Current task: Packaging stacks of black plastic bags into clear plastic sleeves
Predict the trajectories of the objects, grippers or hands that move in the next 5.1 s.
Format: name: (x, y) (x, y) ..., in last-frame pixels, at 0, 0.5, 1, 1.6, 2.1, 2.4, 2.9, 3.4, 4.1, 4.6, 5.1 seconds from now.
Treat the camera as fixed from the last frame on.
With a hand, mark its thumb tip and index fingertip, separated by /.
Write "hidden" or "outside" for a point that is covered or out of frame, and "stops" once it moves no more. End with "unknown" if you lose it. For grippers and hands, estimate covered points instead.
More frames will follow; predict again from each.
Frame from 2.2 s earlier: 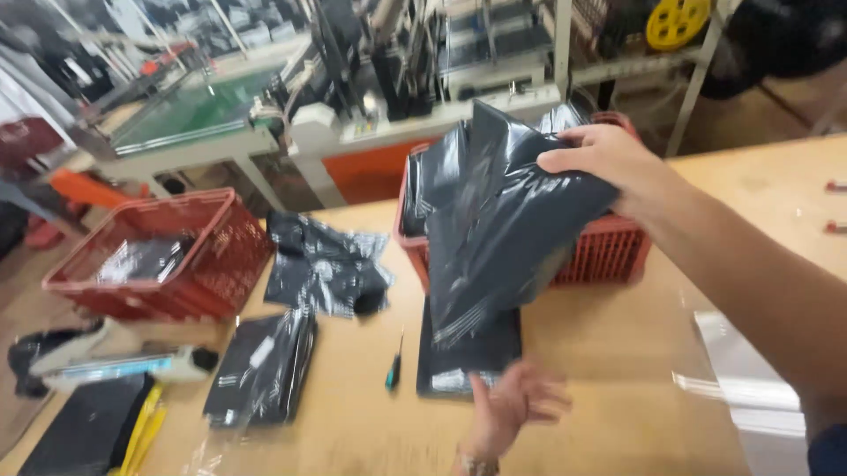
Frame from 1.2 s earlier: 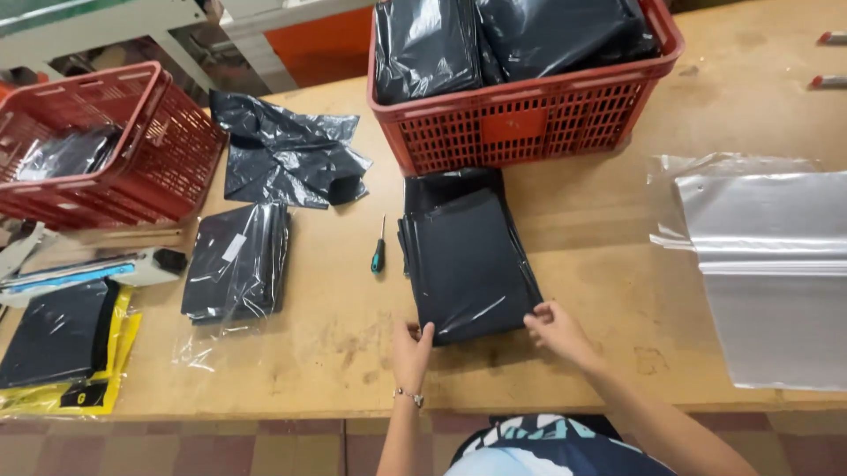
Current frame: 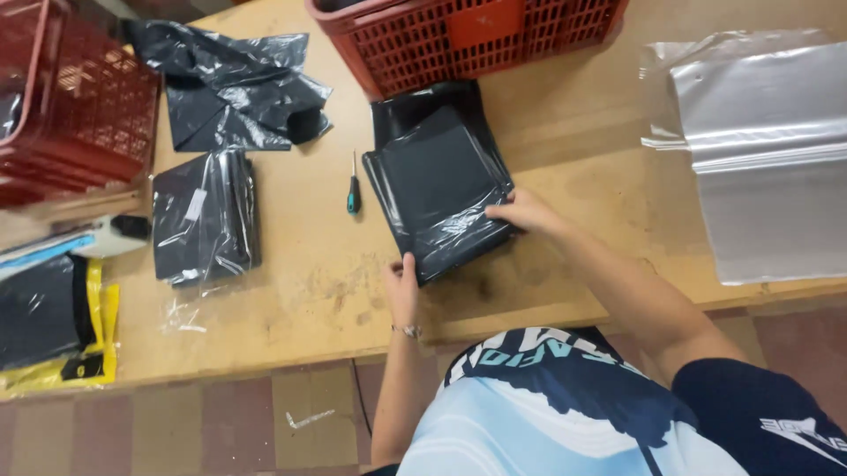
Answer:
stack of black plastic bags: (439, 196) (448, 196) (576, 189) (580, 180) (580, 180) (555, 185) (573, 184) (583, 183) stops
left hand: (412, 255)/(411, 264) (414, 236)/(406, 233) (532, 232)/(519, 215) (456, 263)/(446, 249) (448, 298)/(432, 291) (518, 271)/(502, 259) (532, 259)/(522, 255) (527, 279)/(528, 267) (455, 273)/(456, 270) (512, 263)/(504, 255) (539, 268)/(530, 241)
right hand: (482, 213)/(502, 205) (471, 202)/(488, 193) (610, 194)/(617, 188) (525, 239)/(528, 236) (475, 208)/(482, 202) (585, 175)/(582, 167) (619, 190)/(624, 185) (626, 187)/(635, 167) (478, 200)/(487, 213) (577, 176)/(567, 153) (627, 192)/(634, 176)

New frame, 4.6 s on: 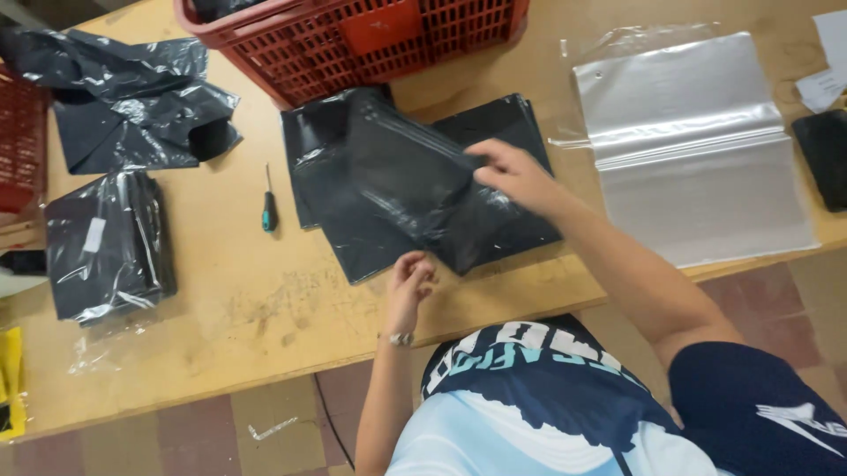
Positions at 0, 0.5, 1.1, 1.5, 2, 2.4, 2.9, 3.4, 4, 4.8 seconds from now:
folded black plastic bag: (318, 145) (318, 145) (359, 183) (461, 260) (483, 165) (490, 170) (502, 168) (512, 169) hidden hidden
left hand: (428, 264)/(422, 255) (458, 266)/(447, 239) (347, 227)/(345, 234) (460, 226)/(441, 245) (444, 235)/(440, 250) (442, 238)/(429, 241) (458, 266)/(437, 241) (458, 259)/(438, 235) (439, 227)/(441, 239) (450, 242)/(438, 241)
right hand: (476, 176)/(467, 152) (540, 183)/(545, 166) (447, 217)/(448, 208) (448, 231)/(428, 256) (506, 150)/(517, 125) (525, 176)/(538, 157) (543, 211)/(549, 208) (558, 216)/(564, 227) (547, 209)/(557, 204) (546, 212)/(556, 201)

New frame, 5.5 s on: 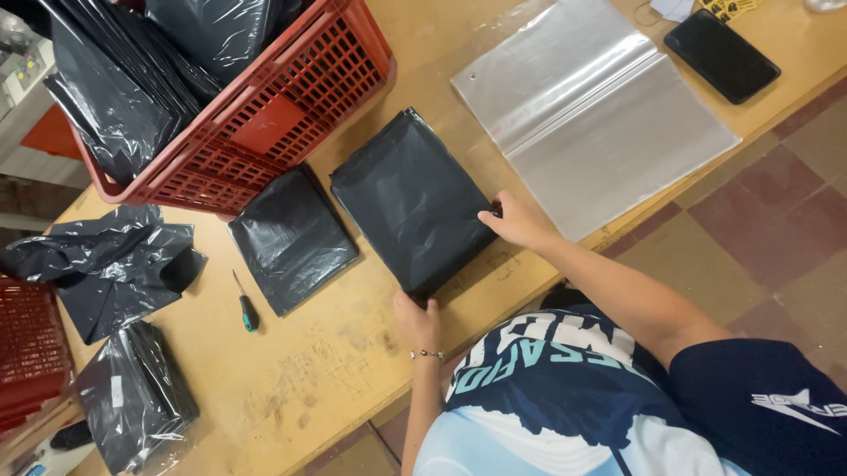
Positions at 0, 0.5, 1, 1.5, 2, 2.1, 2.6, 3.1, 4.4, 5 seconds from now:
stack of black plastic bags: (414, 201) (430, 237) stops
clear plastic sleeve: (590, 112) (590, 112) (590, 112) (585, 122) (549, 80) (542, 79) (545, 78) (544, 62) (478, 37) (419, 194)
left hand: (431, 299)/(409, 288) (430, 338)/(417, 326) (455, 262)/(450, 256) (485, 91)/(474, 72) (473, 87)/(474, 77) (473, 97)/(475, 79) (478, 86)/(483, 76) (483, 91)/(479, 68) (520, 179)/(522, 188) (408, 275)/(399, 278)
right hand: (477, 215)/(495, 206) (494, 249)/(507, 243) (562, 47)/(567, 27) (578, 18)/(574, 3) (567, 21)/(561, 20) (567, 33)/(565, 35) (568, 49)/(561, 29) (493, 87)/(482, 62) outside (464, 272)/(431, 253)

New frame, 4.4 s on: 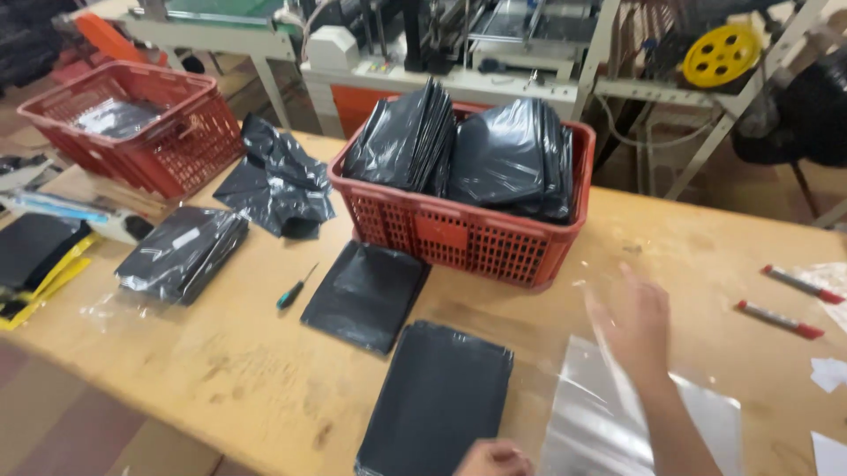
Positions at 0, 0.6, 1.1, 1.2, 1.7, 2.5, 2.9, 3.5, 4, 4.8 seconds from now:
clear plastic sleeve: (602, 350) (460, 371) (442, 394) (445, 396) (441, 394) (447, 393) (432, 379) (477, 299) (472, 311) (466, 323)
left hand: (531, 461)/(525, 468) (388, 408)/(381, 402) (393, 444)/(383, 446) (394, 448)/(390, 443) (396, 437)/(391, 436) (347, 394)/(343, 391) (356, 373)/(351, 373) (405, 318)/(407, 320) (411, 337)/(408, 336) (394, 349)/(382, 364)
right hand: (593, 298)/(622, 270) (420, 463)/(419, 422) (412, 447)/(422, 462) (418, 451)/(425, 457) (420, 447)/(425, 447) (502, 456)/(509, 460) (497, 410)/(509, 413) (513, 355)/(513, 347) (500, 360)/(501, 346) (505, 380)/(510, 376)

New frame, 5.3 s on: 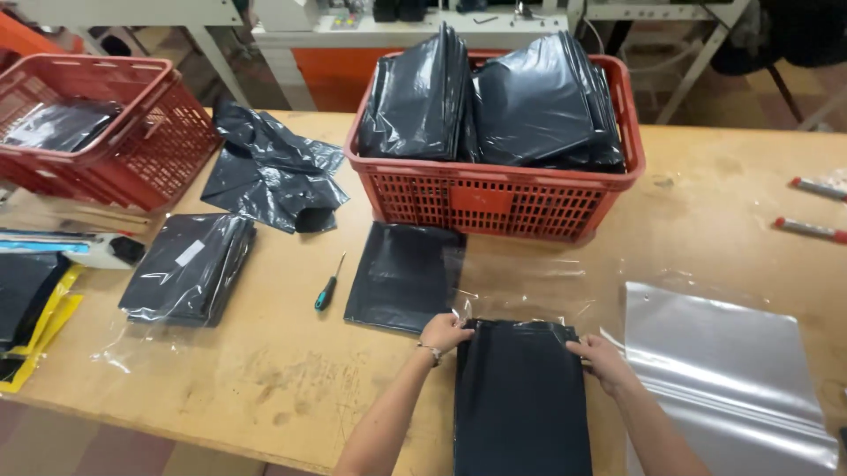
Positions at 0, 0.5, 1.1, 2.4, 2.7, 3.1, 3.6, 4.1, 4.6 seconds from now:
stack of black plastic bags: (521, 397) (521, 389) (522, 383) (522, 410) (519, 406) (519, 401) (518, 415) (532, 376) (522, 315)
clear plastic sleeve: (523, 294) (534, 293) (531, 293) (524, 330) (521, 335) (523, 347) (523, 390) (528, 370) (525, 320)
left hand: (473, 332)/(458, 336) (486, 338)/(463, 338) (482, 328)/(460, 345) (457, 358)/(458, 355) (453, 376)/(448, 378) (450, 390)/(442, 397) (433, 466)/(438, 456) (433, 315)/(443, 301) (431, 341)/(438, 320)
right hand: (565, 343)/(581, 348) (576, 335)/(585, 356) (571, 337)/(590, 360) (570, 373)/(561, 355) (568, 386)/(559, 366) (587, 402)/(580, 393) outside (656, 328)/(652, 343) (640, 323)/(637, 328)

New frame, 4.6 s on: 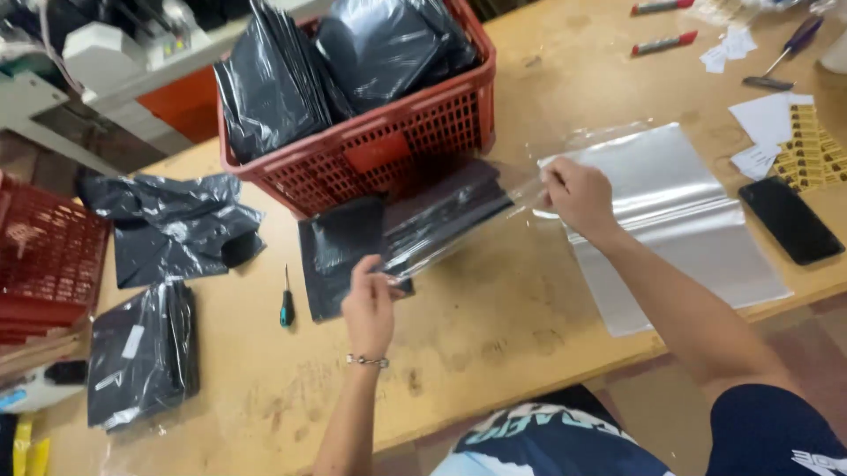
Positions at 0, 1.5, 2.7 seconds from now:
stack of black plastic bags: (443, 218) (448, 240) (451, 229)
clear plastic sleeve: (450, 222) (458, 246) (455, 237)
left hand: (379, 282)/(376, 261) (475, 309)/(475, 317) (443, 293)/(439, 283)
right hand: (544, 176)/(545, 182) (493, 264)/(501, 273) (494, 280)/(488, 262)

